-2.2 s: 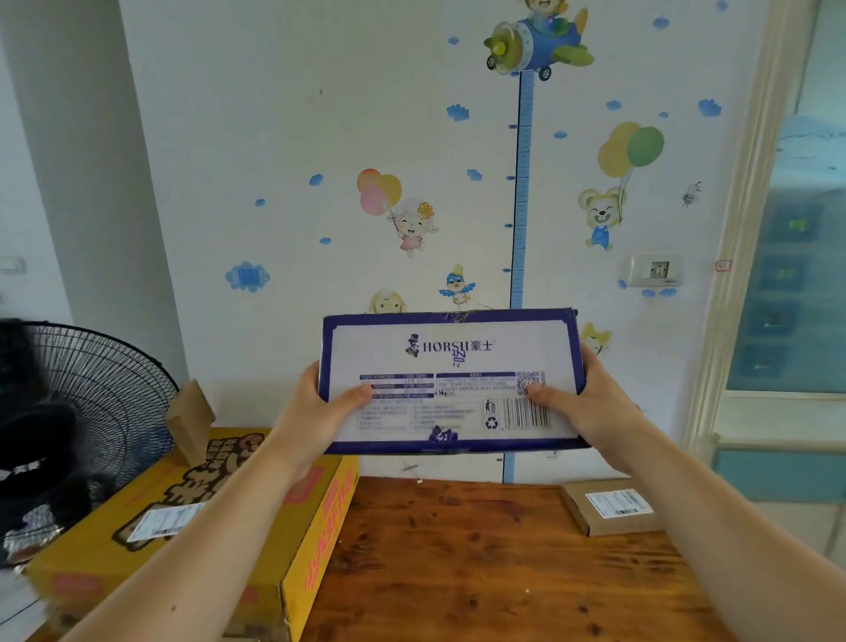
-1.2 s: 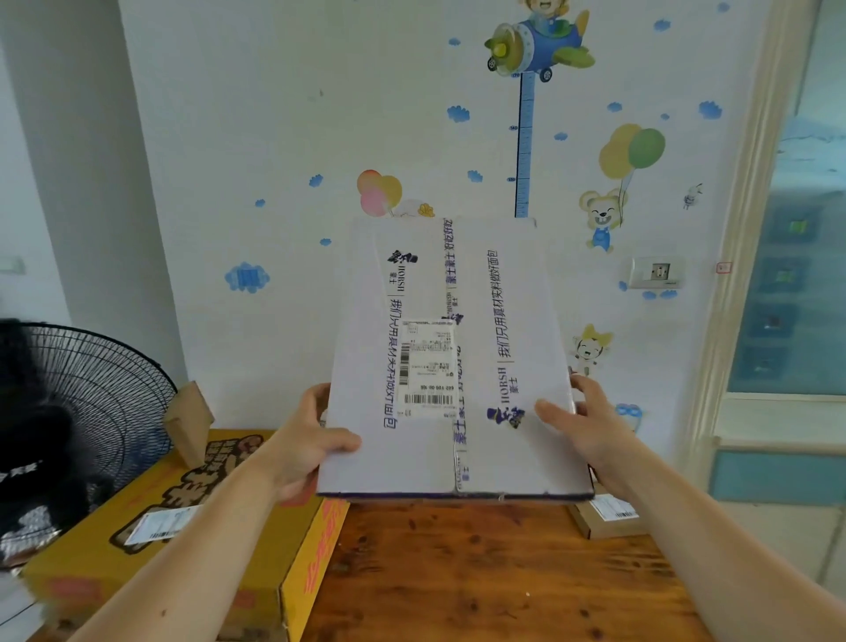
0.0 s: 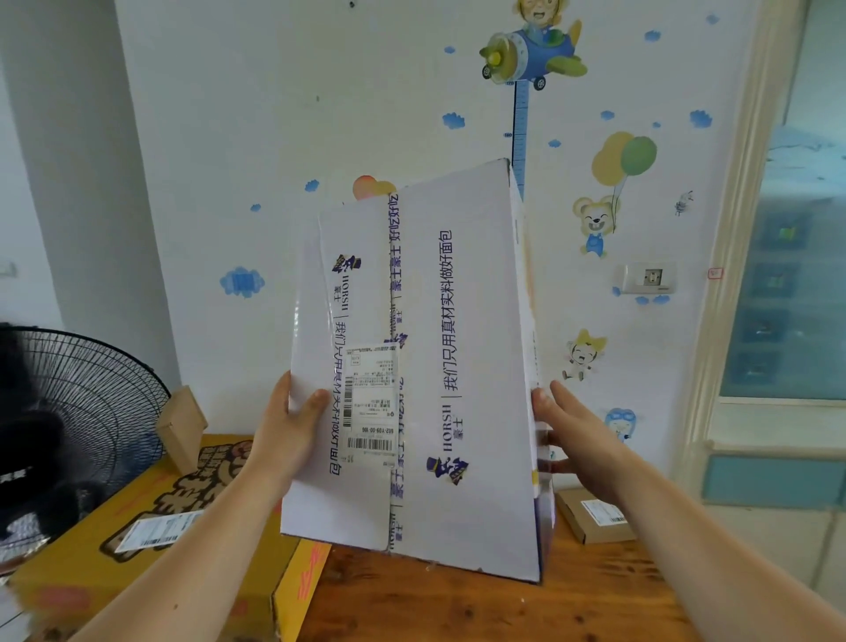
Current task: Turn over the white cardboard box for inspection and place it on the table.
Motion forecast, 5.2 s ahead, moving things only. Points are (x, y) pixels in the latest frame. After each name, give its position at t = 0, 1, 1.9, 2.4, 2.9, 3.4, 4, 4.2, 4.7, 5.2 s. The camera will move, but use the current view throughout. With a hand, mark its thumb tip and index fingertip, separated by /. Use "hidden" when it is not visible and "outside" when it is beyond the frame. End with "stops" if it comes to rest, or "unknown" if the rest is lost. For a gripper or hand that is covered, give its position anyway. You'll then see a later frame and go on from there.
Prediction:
white and blue cardboard box: (420, 376) (446, 375) (447, 380) (451, 397) (456, 441) (454, 495) (460, 476) (444, 463) (447, 440) (450, 388)
left hand: (324, 377)/(297, 364) (434, 388)/(405, 343) (406, 354)/(394, 346) (391, 338)/(383, 362) (418, 400)/(402, 371) (407, 359)/(397, 374) (445, 408)/(420, 361) (415, 386)/(403, 346) (418, 364)/(378, 323) (437, 432)/(403, 366)
right hand: (525, 391)/(526, 383) (468, 414)/(499, 387) (482, 369)/(497, 358) (481, 393)/(498, 378) (477, 397)/(497, 378) (478, 378)/(504, 384) (500, 360)/(508, 367) (452, 401)/(480, 341) (455, 427)/(476, 395) (464, 376)/(483, 359)

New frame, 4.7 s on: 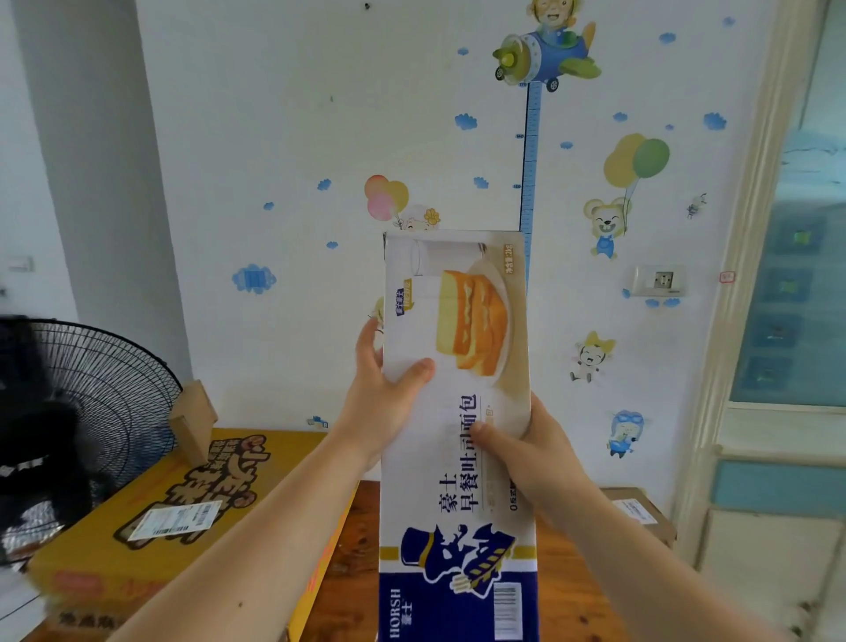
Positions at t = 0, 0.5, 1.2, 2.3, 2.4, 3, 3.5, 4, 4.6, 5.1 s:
white and blue cardboard box: (457, 437) (461, 386) (453, 317) (414, 318) (411, 320) (423, 340) (436, 354) (450, 371) (443, 382) (438, 423)
left hand: (430, 361)/(391, 320) (448, 429)/(415, 363) (442, 417)/(411, 348) (408, 364)/(378, 337) (405, 366)/(378, 342) (386, 375)/(368, 350) (374, 384)/(365, 357) (376, 377)/(371, 371) (374, 411)/(351, 381) (349, 374)/(318, 370)
right hand: (466, 424)/(486, 394) (475, 374)/(494, 358) (468, 404)/(491, 365) (471, 397)/(474, 358) (493, 375)/(479, 361) (496, 366)/(491, 359) (504, 383)/(540, 360) (498, 419)/(571, 379) (504, 407)/(555, 379) (512, 390)/(551, 372)

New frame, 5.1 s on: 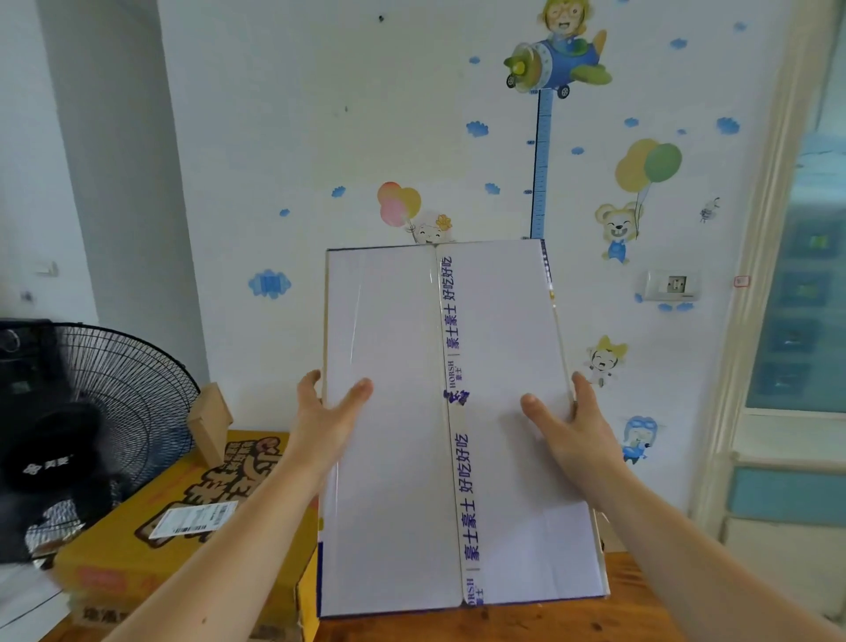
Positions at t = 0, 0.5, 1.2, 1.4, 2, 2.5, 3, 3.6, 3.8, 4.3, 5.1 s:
white and blue cardboard box: (452, 424) (458, 451) (453, 439) (450, 431) (450, 411) (443, 366) (446, 358) (411, 351) (405, 348) (419, 372) (456, 368)
left hand: (366, 375)/(335, 372) (357, 369)/(337, 366) (380, 421)/(366, 386) (372, 408)/(351, 374) (370, 426)/(358, 399) (369, 445)/(345, 390) (375, 448)/(344, 386) (369, 402)/(289, 368) (358, 393)/(282, 362) (357, 391)/(294, 371) (446, 416)/(402, 352)
right hand: (525, 392)/(564, 374) (527, 400)/(562, 383) (529, 434)/(549, 409) (531, 414)/(549, 396) (527, 411)/(556, 381) (512, 431)/(538, 381) (504, 446)/(551, 386) (543, 394)/(523, 378) (526, 393)/(521, 378) (510, 431)/(508, 389) (478, 422)/(516, 380)

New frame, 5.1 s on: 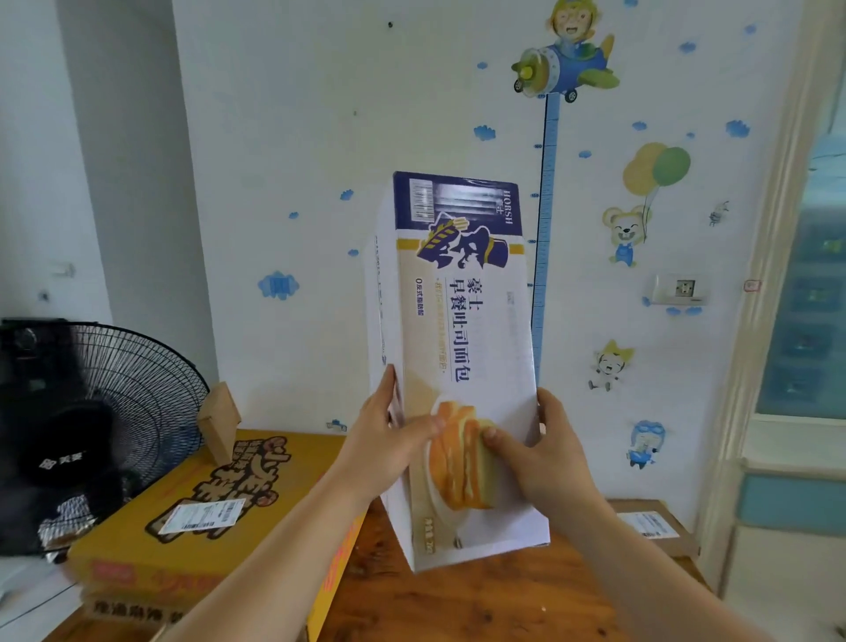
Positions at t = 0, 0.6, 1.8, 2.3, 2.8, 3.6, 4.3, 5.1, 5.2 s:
white and blue cardboard box: (460, 371) (468, 391) (453, 462) (438, 465) (456, 463) (468, 474) (458, 469) (456, 473) (450, 471)
left hand: (450, 418)/(407, 354) (442, 466)/(421, 389) (446, 379)/(425, 357) (413, 390)/(376, 345) (458, 421)/(389, 346) (485, 440)/(399, 368) (480, 434)/(403, 353) (433, 408)/(391, 348) (424, 403)/(384, 345)
right hand: (482, 425)/(520, 383) (484, 412)/(523, 391) (482, 390)/(493, 369) (504, 391)/(500, 359) (487, 392)/(511, 362) (486, 409)/(511, 375) (483, 416)/(503, 376) (519, 430)/(521, 405) (528, 434)/(535, 414)

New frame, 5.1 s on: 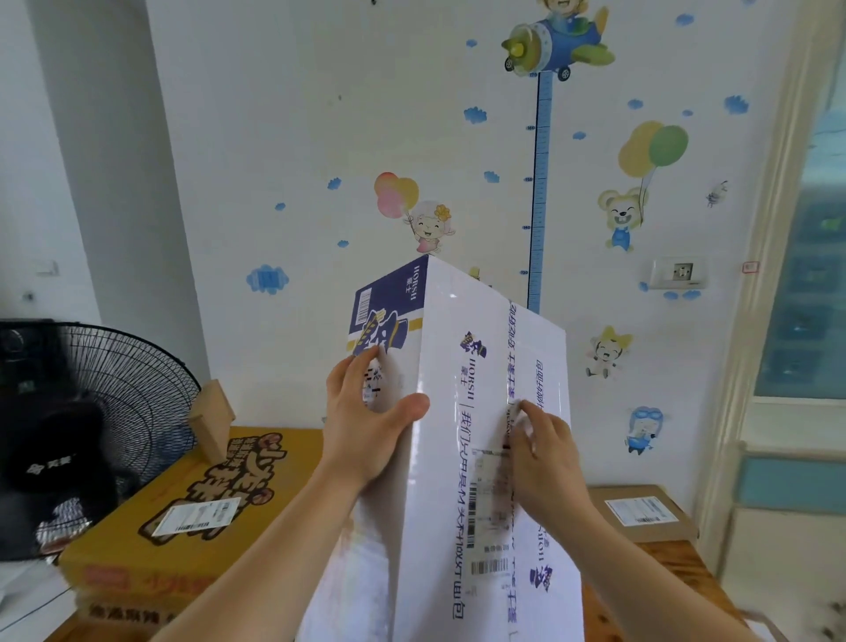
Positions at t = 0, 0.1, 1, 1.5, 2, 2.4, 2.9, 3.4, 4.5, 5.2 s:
white and blue cardboard box: (452, 470) (446, 467) (516, 477) (596, 531) (568, 561) (532, 540) (545, 538) (558, 523) stops
small flat brown box with label: (638, 512) (638, 512) (638, 512) (638, 512) (638, 512) (638, 512) (638, 512) (638, 512) (638, 512) (682, 465)
left hand: (425, 404)/(381, 342) (415, 399)/(374, 339) (427, 444)/(414, 407) (504, 502)/(492, 460) (491, 528)/(456, 487) (468, 520)/(441, 489) (485, 520)/(460, 496) (501, 499)/(483, 480) (633, 487)/(614, 455) (660, 531)/(625, 486)
right hand: (516, 423)/(518, 397) (525, 427)/(533, 405) (571, 464)/(618, 423) (660, 526)/(685, 484) (627, 552)/(651, 513) (583, 538)/(606, 506) (590, 532)/(606, 506) (600, 510)/(613, 489) (680, 504)/(674, 486) (685, 514)/(702, 508)

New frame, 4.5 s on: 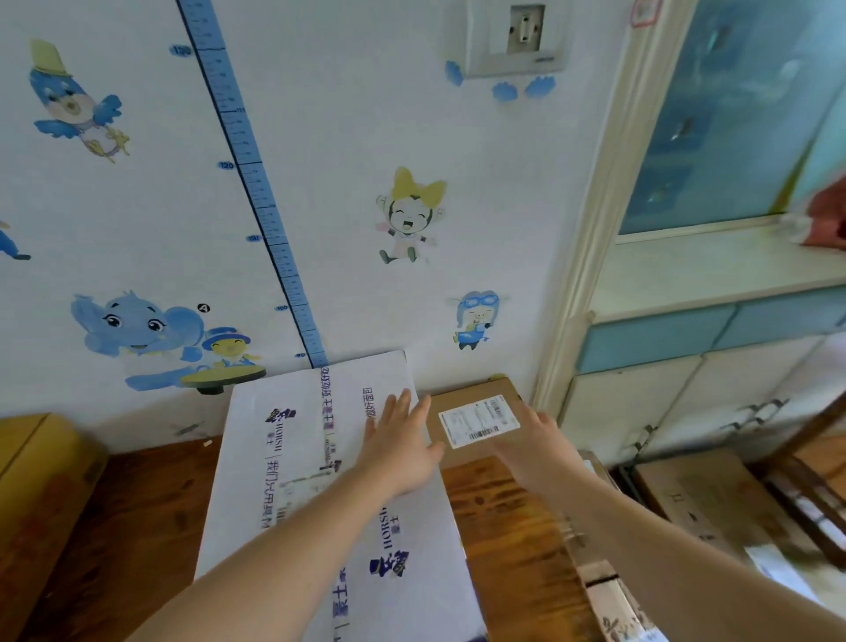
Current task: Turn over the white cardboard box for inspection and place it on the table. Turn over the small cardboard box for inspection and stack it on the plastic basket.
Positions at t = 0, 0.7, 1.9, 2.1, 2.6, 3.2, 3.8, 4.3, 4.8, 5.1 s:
small flat brown box with label: (477, 421) (482, 413) (507, 346) (447, 338) (309, 391) (297, 401) (288, 389) (257, 408) (261, 424) (261, 424)
left hand: (443, 437)/(424, 386) (489, 450)/(454, 396) (485, 379)/(467, 339) (428, 377)/(407, 341) (285, 433)/(265, 408) (272, 438)/(243, 400) (249, 420)/(206, 388) (139, 488)/(104, 437) outside outside
right hand: (504, 445)/(502, 410) (519, 423)/(541, 402) (548, 372)/(564, 350) (492, 363)/(509, 338) (349, 408)/(374, 368) (321, 415)/(346, 383) (317, 405)/(340, 365) (264, 446)/(289, 404) outside/(50, 513) outside

